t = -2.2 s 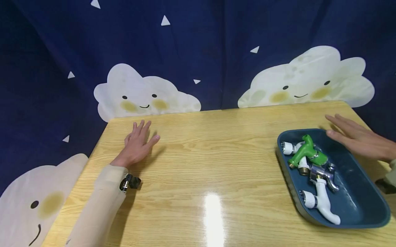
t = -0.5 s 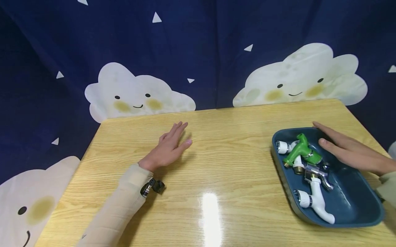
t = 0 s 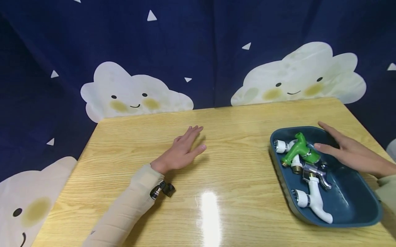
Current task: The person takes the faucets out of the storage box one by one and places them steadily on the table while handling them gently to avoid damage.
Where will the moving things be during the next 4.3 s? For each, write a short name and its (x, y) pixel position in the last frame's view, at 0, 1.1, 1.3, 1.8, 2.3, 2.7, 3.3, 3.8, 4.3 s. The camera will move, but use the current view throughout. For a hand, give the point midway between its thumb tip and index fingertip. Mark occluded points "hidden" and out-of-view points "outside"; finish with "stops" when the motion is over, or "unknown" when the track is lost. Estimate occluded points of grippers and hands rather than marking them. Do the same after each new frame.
dark blue plastic storage box: (325, 176) (325, 177) (325, 177) (324, 177) (324, 177) (324, 177) (324, 177) (324, 177) (316, 177)
left hand: (206, 136) (239, 140) (244, 140) (258, 139) (272, 139) (279, 138) (282, 135) (282, 135) (276, 135)
right hand: (320, 131) (326, 137) (327, 138) (328, 137) (326, 137) (326, 137) (326, 137) (325, 139) (320, 140)

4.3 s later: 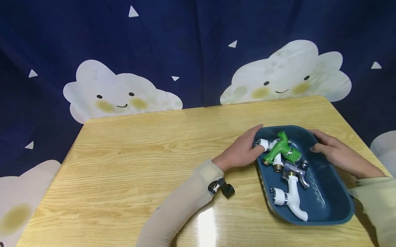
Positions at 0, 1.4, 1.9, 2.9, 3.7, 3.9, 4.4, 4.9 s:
dark blue plastic storage box: (303, 176) (270, 172) (260, 170) (248, 171) (233, 171) (230, 171) (221, 172) (211, 174)
chrome metal faucet: (296, 171) (267, 168) (258, 166) (248, 166) (235, 166) (232, 166) (223, 167) (215, 169)
green plastic faucet: (282, 148) (257, 145) (250, 144) (240, 144) (227, 145) (224, 145) (216, 146) (208, 148)
left hand: (263, 134) (237, 131) (229, 131) (223, 140) (207, 141) (205, 141) (196, 143) (187, 146)
right hand: (307, 138) (283, 145) (275, 148) (265, 148) (251, 148) (248, 148) (239, 149) (231, 152)

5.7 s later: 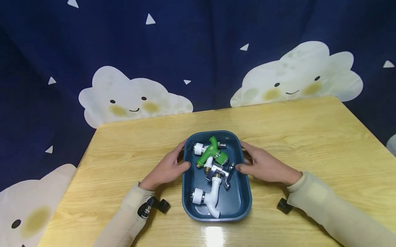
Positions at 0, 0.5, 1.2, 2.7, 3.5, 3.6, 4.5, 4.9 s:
dark blue plastic storage box: (216, 176) (210, 174) (203, 174) (196, 171) stops
chrome metal faucet: (220, 171) (214, 170) (208, 168) (202, 167) stops
green plastic faucet: (213, 150) (207, 150) (202, 149) (195, 148) stops
left hand: (192, 150) (187, 149) (181, 148) (177, 147) stops
right hand: (236, 153) (230, 152) (223, 151) (217, 149) stops

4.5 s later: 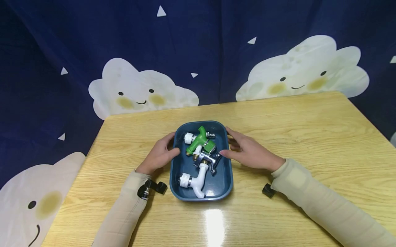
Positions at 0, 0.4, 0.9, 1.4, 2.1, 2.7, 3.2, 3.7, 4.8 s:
left hand: (183, 140) (182, 140) (181, 141) (179, 147) stops
right hand: (225, 138) (225, 139) (224, 139) (222, 141) (218, 146) (216, 151) (210, 156) (209, 159) (216, 164)

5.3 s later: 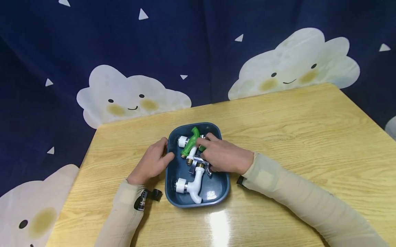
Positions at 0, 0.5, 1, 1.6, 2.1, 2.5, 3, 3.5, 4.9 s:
right hand: (209, 165) (208, 161) (205, 158) (204, 159) (203, 159) (201, 160) (203, 165) (202, 166) (206, 170)

